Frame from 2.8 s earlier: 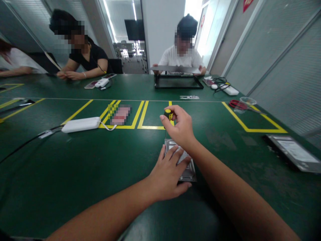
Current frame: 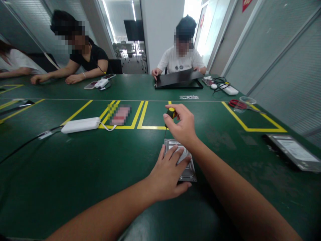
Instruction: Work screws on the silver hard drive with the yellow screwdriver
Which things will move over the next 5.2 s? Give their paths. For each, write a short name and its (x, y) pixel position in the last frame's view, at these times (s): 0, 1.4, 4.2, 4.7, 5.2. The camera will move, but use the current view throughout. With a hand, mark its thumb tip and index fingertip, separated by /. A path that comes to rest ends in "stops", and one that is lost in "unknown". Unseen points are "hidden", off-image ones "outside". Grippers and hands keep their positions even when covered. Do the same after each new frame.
yellow and black screwdriver: (169, 120) (208, 149) (206, 151) stops
right hand: (166, 115)/(165, 108) (212, 154)/(201, 149) unknown

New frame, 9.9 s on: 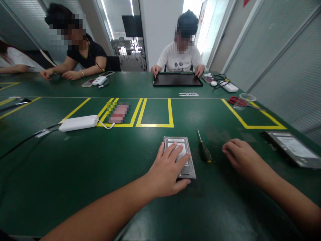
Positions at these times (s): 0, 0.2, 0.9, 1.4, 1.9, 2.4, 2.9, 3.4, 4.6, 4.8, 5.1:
left hand: (189, 183)/(191, 155) (189, 183)/(191, 155) (189, 183)/(191, 155) (191, 185)/(191, 155) (182, 159)/(186, 153) (184, 160)/(187, 159) (182, 163)/(186, 162) (182, 164)/(186, 163) (185, 161)/(187, 161) stops
right hand: (225, 150)/(224, 152) (216, 157)/(214, 155) (214, 164)/(214, 167) (202, 158)/(202, 163) (188, 154)/(188, 158) (187, 157)/(186, 163) (186, 161)/(185, 165) (186, 160)/(187, 167) (188, 157)/(188, 165) stops

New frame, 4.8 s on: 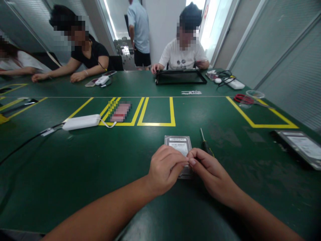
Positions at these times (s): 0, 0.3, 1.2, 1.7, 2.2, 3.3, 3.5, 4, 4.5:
yellow and black screwdriver: (205, 144) (205, 144) (205, 144) (209, 147) (210, 137) (217, 129) (216, 129) stops
left hand: (186, 162)/(188, 162) (188, 162)/(188, 161) (187, 159)/(187, 160) (187, 158)/(186, 160) (187, 154)/(187, 157) (192, 136)/(191, 138) (192, 136)/(191, 138) (189, 136)/(190, 138) (189, 137)/(189, 138)
right hand: (189, 158)/(190, 166) (189, 158)/(190, 166) (195, 156)/(194, 157) (205, 149)/(214, 154) (208, 138)/(211, 140) (224, 124)/(224, 133) stops

